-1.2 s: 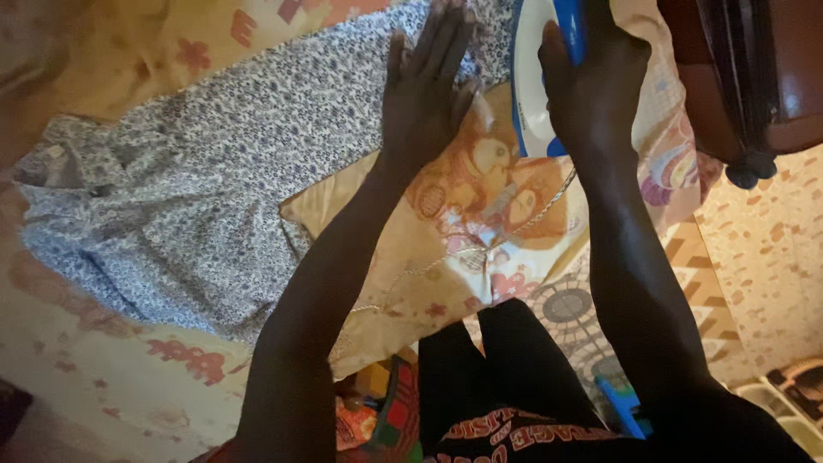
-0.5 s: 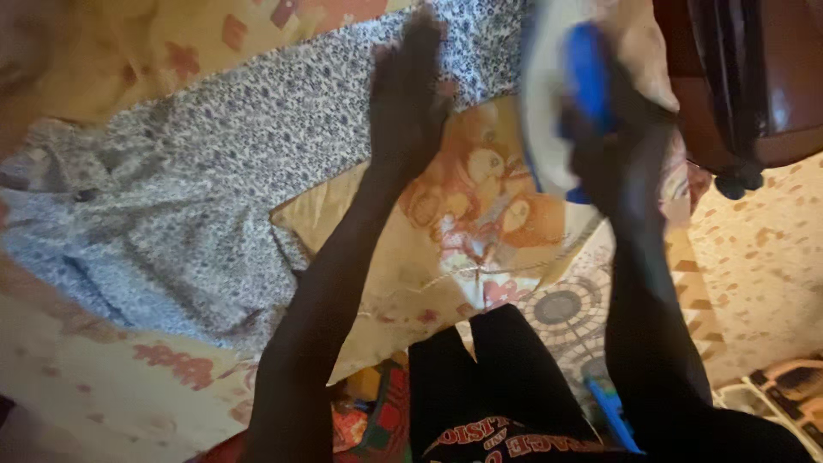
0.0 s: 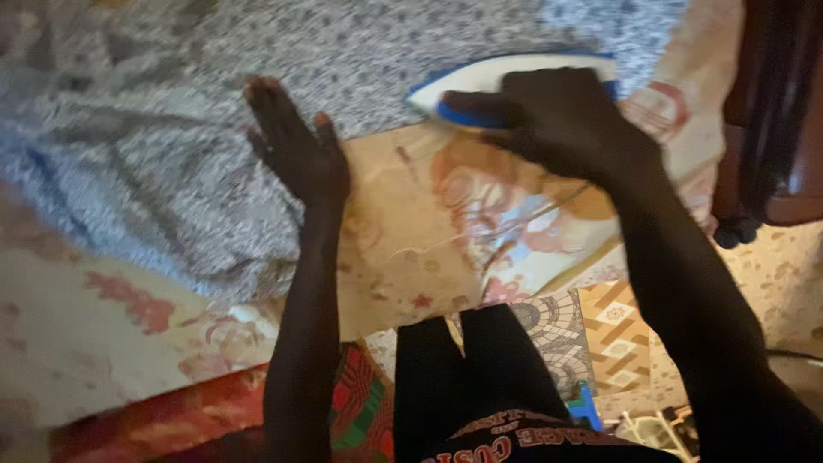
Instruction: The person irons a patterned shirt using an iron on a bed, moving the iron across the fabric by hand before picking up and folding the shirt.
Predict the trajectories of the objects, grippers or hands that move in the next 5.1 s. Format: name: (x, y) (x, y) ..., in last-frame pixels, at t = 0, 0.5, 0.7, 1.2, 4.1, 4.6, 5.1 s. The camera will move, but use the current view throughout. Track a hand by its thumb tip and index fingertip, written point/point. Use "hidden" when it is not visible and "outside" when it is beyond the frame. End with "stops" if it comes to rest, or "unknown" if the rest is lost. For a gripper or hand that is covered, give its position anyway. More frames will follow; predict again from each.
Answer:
blue and white iron: (527, 90) (470, 74) (438, 82) (378, 90) (269, 37) (319, 17) (365, 49)
left hand: (319, 109)/(266, 77) (291, 110)/(265, 81) (282, 113)/(259, 85) (272, 117)/(251, 88) unknown
right hand: (476, 136)/(445, 103) (446, 125)/(404, 110) (417, 130)/(374, 114) (365, 133)/(327, 103) (260, 47)/outside (297, 13)/outside (346, 45)/outside

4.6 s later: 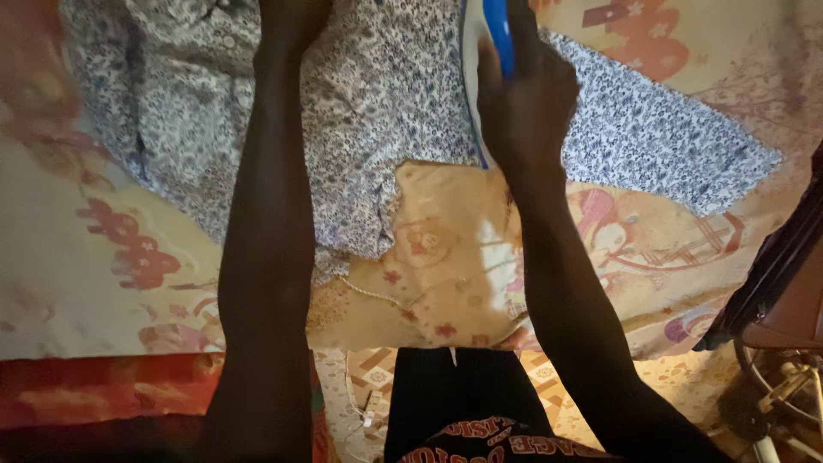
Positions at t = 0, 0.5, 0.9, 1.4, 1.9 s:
blue and white iron: (502, 58) (534, 99) (586, 116) (615, 136) (648, 151)
right hand: (483, 47)/outside (517, 90)/(556, 40) (572, 105)/(619, 53) (601, 134)/(651, 91) (635, 147)/(685, 105)

